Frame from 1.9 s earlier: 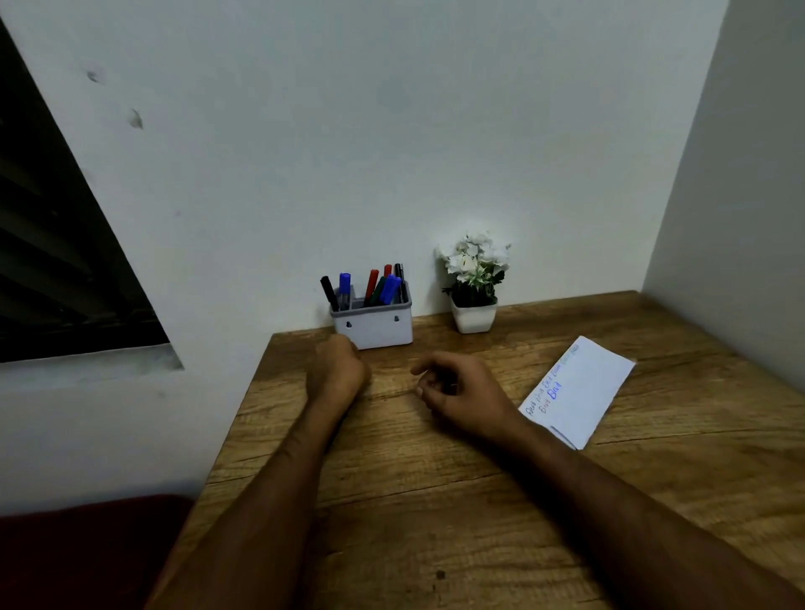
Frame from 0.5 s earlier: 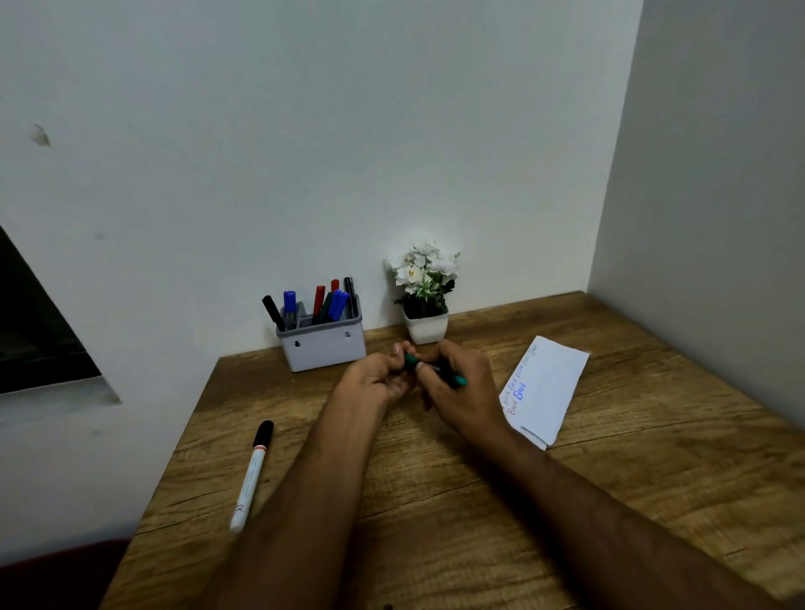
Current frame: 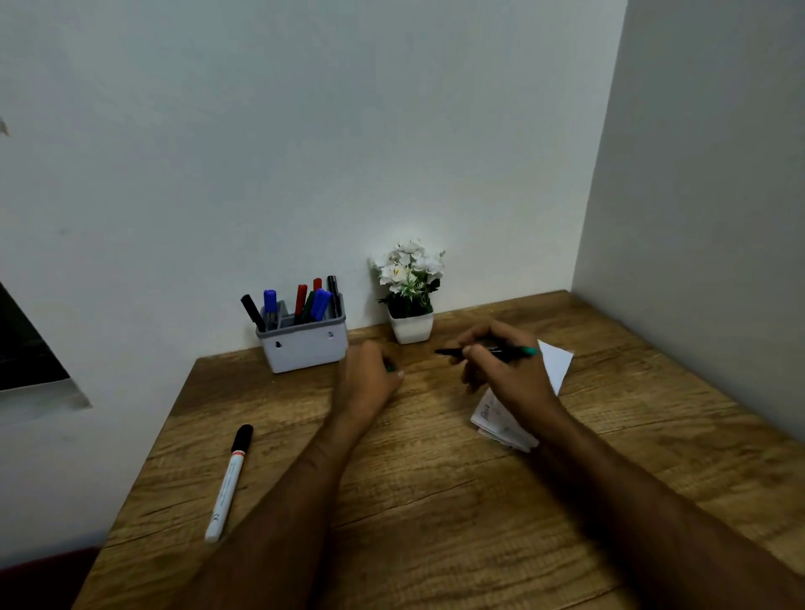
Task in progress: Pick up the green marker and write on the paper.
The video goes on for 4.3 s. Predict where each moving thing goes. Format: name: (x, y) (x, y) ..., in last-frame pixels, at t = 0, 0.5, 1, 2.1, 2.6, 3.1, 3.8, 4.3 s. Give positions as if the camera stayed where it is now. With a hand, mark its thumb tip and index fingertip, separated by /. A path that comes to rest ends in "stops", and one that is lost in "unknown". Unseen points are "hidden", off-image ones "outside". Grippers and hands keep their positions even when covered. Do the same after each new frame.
green marker: (491, 352) (539, 367) (549, 362) (549, 360) (549, 358) (550, 357) (554, 357) (558, 353)
green marker cap: (390, 365) (386, 388) stops
left hand: (402, 373)/(397, 365) (478, 376)/(470, 366) (510, 430)/(496, 388) (504, 423)/(493, 370) stops
right hand: (469, 349)/(457, 345) (518, 373)/(504, 366) (519, 367)/(509, 360) (517, 376)/(514, 380) (518, 373)/(515, 376) (521, 371)/(519, 377) (521, 370)/(521, 375) (525, 365)/(522, 370)

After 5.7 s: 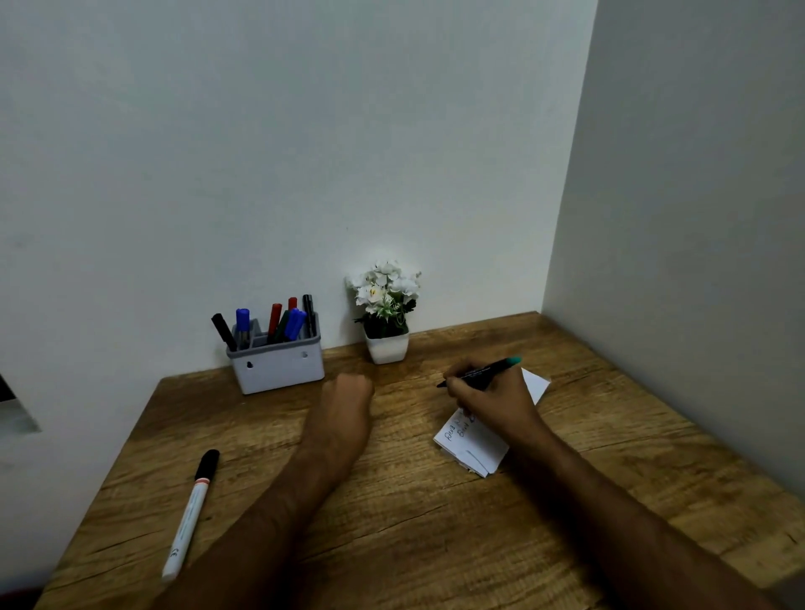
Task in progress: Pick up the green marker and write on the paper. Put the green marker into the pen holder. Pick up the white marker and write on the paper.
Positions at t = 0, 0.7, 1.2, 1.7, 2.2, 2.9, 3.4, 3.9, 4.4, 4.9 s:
green marker: (483, 372) (454, 374) (450, 376) (434, 375) (398, 368) (298, 279) (310, 311) (318, 324) stops
green marker cap: hidden (386, 365) (386, 365) (390, 363) (357, 355) (282, 244) (310, 298) (321, 320) stops
left hand: (364, 397)/(373, 401) (381, 361)/(375, 362) (379, 361)/(373, 362) (381, 354)/(377, 356) (352, 357)/(343, 347) (283, 255)/(278, 229) (303, 286)/(302, 273) (294, 296)/(294, 283) (239, 394)/(238, 383) (216, 441)/(224, 431)
right hand: (452, 380)/(445, 379) (425, 366)/(415, 361) (420, 371)/(418, 368) (416, 372)/(404, 366) (378, 364)/(368, 355) (340, 366)/(338, 344) (342, 363)/(336, 343) (343, 372)/(335, 354) (332, 402)/(325, 381) (333, 418)/(322, 398)

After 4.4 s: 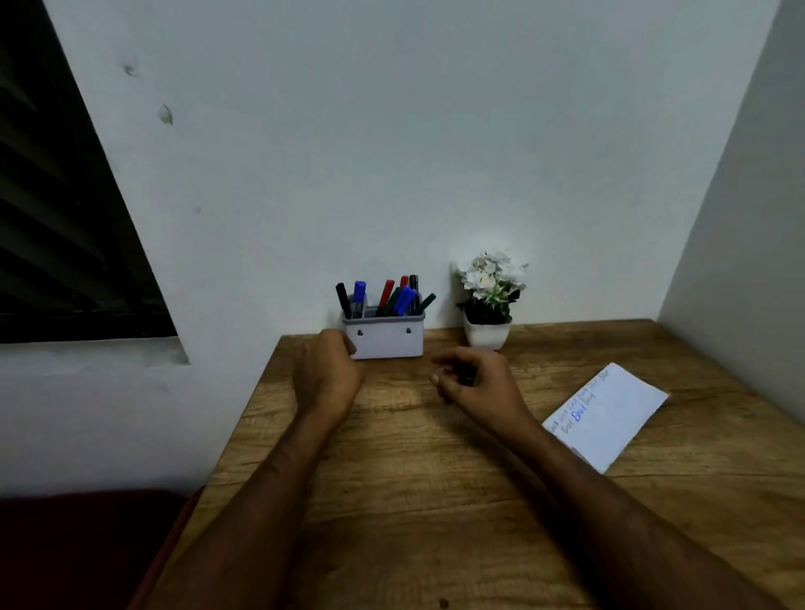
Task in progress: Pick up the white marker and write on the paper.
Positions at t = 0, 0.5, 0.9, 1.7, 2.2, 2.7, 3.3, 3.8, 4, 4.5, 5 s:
white marker: hidden hidden (406, 411) (487, 391) (555, 395) (597, 373) (669, 353) (646, 364) (642, 365) (637, 369) (636, 369)
black marker cap: hidden hidden (396, 370) (457, 368) (424, 359) (464, 378) (459, 388) stops
left hand: (355, 357)/(354, 348) (334, 395)/(339, 387) (396, 360)/(397, 353) (452, 374)/(458, 359) (420, 358)/(427, 351) (469, 387)/(467, 386) (591, 421)/(585, 382) (595, 435)/(590, 385) stops
right hand: (439, 377)/(433, 357) (441, 392)/(432, 372) (447, 400)/(440, 361) (469, 379)/(476, 388) (524, 370)/(539, 393) (564, 366)/(558, 351) (627, 363)/(628, 362) (613, 382)/(609, 382) (609, 384)/(604, 385) (602, 389)/(599, 388) (605, 390)/(600, 389)

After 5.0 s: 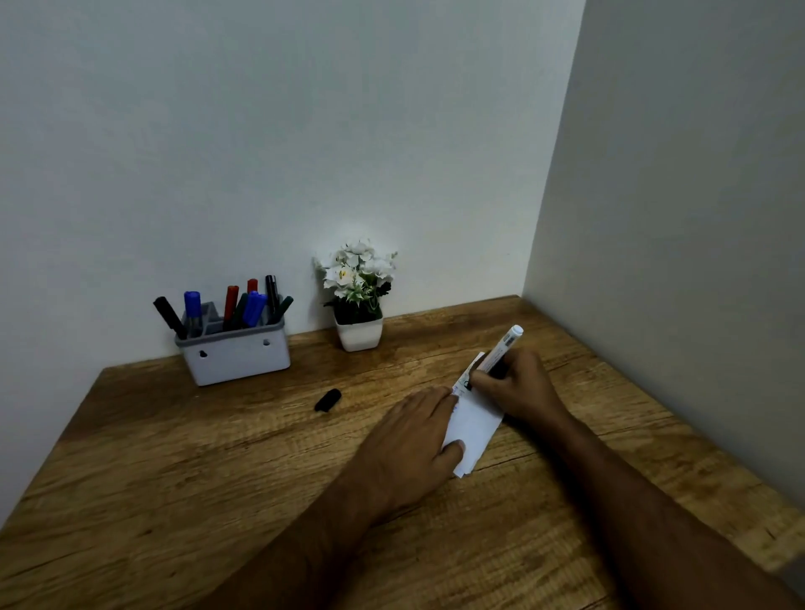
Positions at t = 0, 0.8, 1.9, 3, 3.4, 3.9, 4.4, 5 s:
white marker: (497, 353) (502, 350) (509, 346) (474, 357) (466, 364) (446, 362) (424, 369) (385, 378)
black marker cap: (327, 400) (327, 400) (327, 400) (327, 400) (327, 400) hidden hidden (332, 372)
white paper with writing: (477, 416) (477, 416) (477, 416) (469, 421) (460, 427) (459, 417) stops
left hand: (463, 432)/(459, 378) (464, 432)/(458, 380) (463, 430)/(458, 379) (455, 436)/(432, 388) (418, 441)/(404, 384) (355, 404)/(353, 368) (324, 399)/(338, 400) (332, 364)/(324, 368)
right hand: (475, 375)/(470, 376) (478, 368)/(477, 368) (484, 362)/(483, 364) (452, 364)/(443, 357) (441, 377)/(434, 373) (420, 375)/(413, 368) (396, 366)/(387, 375) (355, 370)/(353, 376)

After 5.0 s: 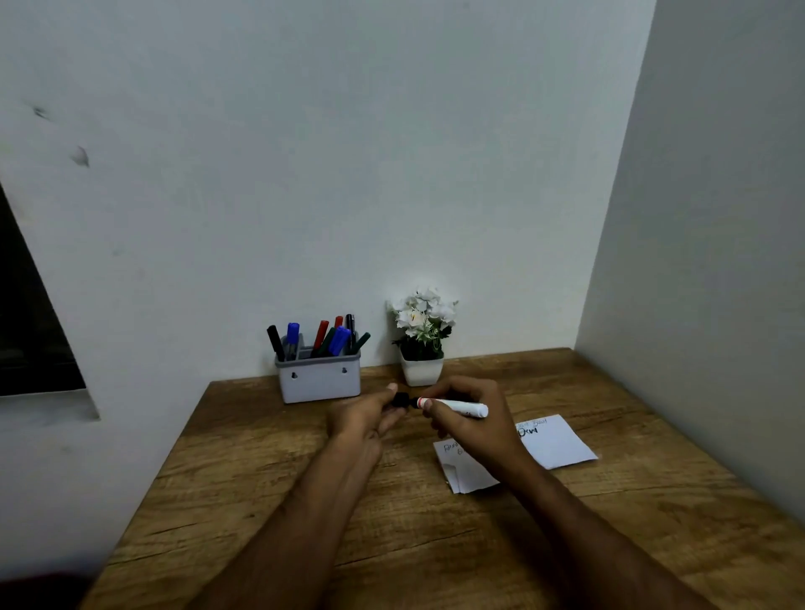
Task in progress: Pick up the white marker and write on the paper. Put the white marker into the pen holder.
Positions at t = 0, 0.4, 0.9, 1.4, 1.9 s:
white marker: (452, 406) (451, 398) (409, 386) (345, 306) (349, 314)
black marker cap: (401, 400) (409, 396) (369, 376) (326, 277) (342, 281)
left hand: (403, 392)/(396, 395) (411, 388)/(405, 390) (375, 374)/(370, 369) (339, 282)/(325, 265) (347, 288)/(346, 276)
right hand: (426, 397)/(425, 402) (425, 388)/(426, 401) (387, 377)/(382, 375) (370, 377)/(369, 361) (377, 376)/(373, 363)

